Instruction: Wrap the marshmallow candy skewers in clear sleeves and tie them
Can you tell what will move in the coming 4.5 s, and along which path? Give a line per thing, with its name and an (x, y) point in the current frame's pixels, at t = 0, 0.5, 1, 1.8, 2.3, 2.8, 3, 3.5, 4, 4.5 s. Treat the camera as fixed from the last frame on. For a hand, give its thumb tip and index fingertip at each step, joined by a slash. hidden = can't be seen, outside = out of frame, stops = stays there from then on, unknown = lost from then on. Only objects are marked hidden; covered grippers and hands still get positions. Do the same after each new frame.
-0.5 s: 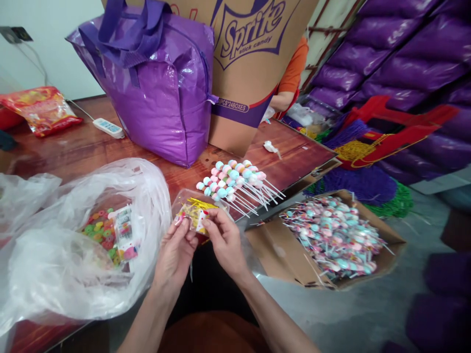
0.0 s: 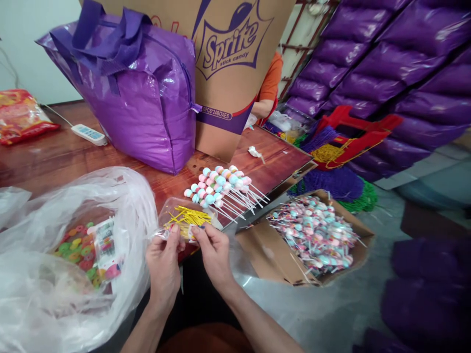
pastel marshmallow skewer: hidden hidden (208, 198) (188, 231) (181, 231) (179, 231) (174, 230) (171, 228) stops
clear printed candy sleeve: (179, 232) (174, 224) (158, 219) (151, 223) (149, 221) (150, 216) (152, 215) (158, 218) (155, 223) (167, 226)
left hand: (176, 227)/(177, 236) (157, 219)/(155, 228) (142, 218)/(144, 222) (154, 218)/(157, 221) (167, 222)/(171, 219) (167, 220)/(175, 220) (169, 221)/(178, 224) (177, 226)/(184, 226) (156, 219)/(164, 218) (169, 224)/(177, 223)
right hand: (195, 226)/(199, 242) (217, 193)/(216, 199) (226, 207)/(223, 210) (216, 239)/(212, 245) (206, 244)/(200, 252) (202, 246)/(197, 253) (197, 248)/(189, 252) (190, 244)/(186, 254) (192, 247)/(185, 251) (191, 243)/(184, 247)

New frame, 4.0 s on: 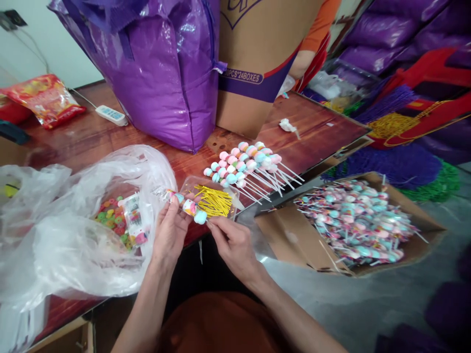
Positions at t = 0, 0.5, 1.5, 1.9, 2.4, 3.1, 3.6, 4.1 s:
pastel marshmallow skewer: (189, 207) (191, 204) (173, 201) (157, 214) (158, 207) (182, 197) (190, 194) (190, 197)
clear printed candy sleeve: (176, 199) (188, 202) (176, 204) (156, 213) (157, 205) (182, 195) (190, 193) (190, 196)
gold twist tie: hidden hidden hidden hidden hidden (177, 213) (173, 211) (188, 217)
left hand: (177, 195)/(184, 194) (189, 201)/(198, 200) (191, 213)/(196, 206) (176, 227)/(181, 215) (169, 221)/(166, 231) (181, 214)/(175, 214) (184, 212)/(183, 218) (184, 215)/(187, 220)
right hand: (213, 224)/(205, 227) (211, 220)/(204, 224) (200, 231)/(204, 248) (184, 227)/(178, 236) (203, 193)/(200, 193) (189, 215)/(188, 223) (192, 213)/(193, 222) (192, 216)/(194, 223)

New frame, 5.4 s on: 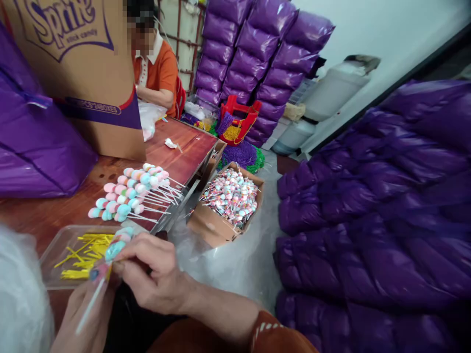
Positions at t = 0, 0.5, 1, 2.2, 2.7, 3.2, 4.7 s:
clear printed candy sleeve: hidden hidden outside (49, 286) (56, 282) (55, 279) outside

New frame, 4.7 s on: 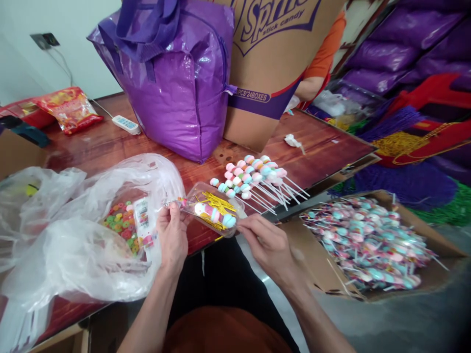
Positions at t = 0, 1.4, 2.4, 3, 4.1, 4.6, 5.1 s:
pastel marshmallow skewer: (215, 215) (195, 210) (189, 207) (178, 210) (164, 206) (171, 202) (188, 199)
clear printed candy sleeve: (177, 205) (191, 207) (186, 205) (178, 209) (163, 204) (170, 200) (188, 196)
gold twist tie: hidden hidden hidden hidden hidden (191, 191) (185, 219)
left hand: (176, 201)/(177, 207) (200, 210)/(202, 206) (197, 209)/(199, 208) (197, 223)/(205, 221) (171, 223)/(170, 231) (176, 220)/(174, 223) (189, 221)/(182, 220)
right hand: (242, 225)/(236, 229) (216, 229)/(208, 234) (216, 238)/(207, 237) (197, 239)/(200, 246) (194, 207)/(194, 207) (200, 191)/(201, 192) (193, 217)/(196, 219)

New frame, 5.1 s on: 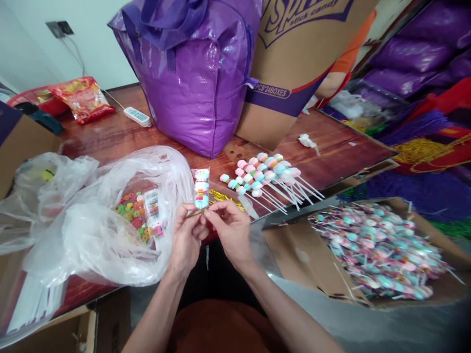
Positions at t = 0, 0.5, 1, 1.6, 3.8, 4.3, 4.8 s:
gold twist tie: (197, 212) (191, 208) (209, 213) (212, 209) hidden hidden hidden
clear printed candy sleeve: hidden hidden hidden hidden (152, 203) (175, 205) (213, 213)
left hand: (202, 214)/(194, 212) (203, 209)/(199, 218) (209, 214)/(206, 221) (213, 212)/(208, 218) (151, 215)/(152, 219) (185, 218)/(176, 218) (194, 220)/(188, 220)
right hand: (206, 210)/(208, 212) (208, 210)/(208, 219) (212, 212)/(217, 222) (223, 214)/(213, 217) (316, 244)/(311, 237) (188, 230)/(188, 223) (221, 212)/(220, 220)

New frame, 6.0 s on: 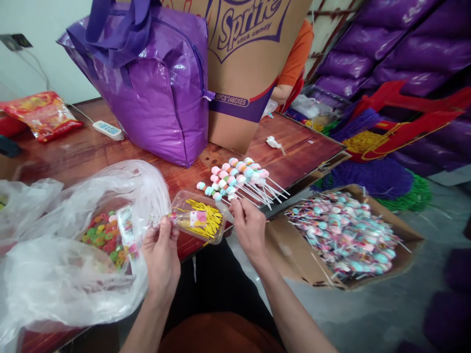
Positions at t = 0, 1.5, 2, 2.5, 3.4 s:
clear printed candy sleeve: (185, 219) (149, 216) (155, 217) (156, 217) (157, 211)
pastel marshmallow skewer: (210, 191) (196, 224) (197, 224) (188, 226) (186, 225)
left hand: (171, 218)/(167, 223) (155, 211)/(154, 217) (159, 211)/(159, 216) (158, 212)/(159, 216) (172, 214)/(174, 213)
right hand: (233, 202)/(230, 213) (234, 228)/(232, 235) (230, 229)/(228, 235) (218, 236)/(215, 245) (214, 242)/(209, 249)

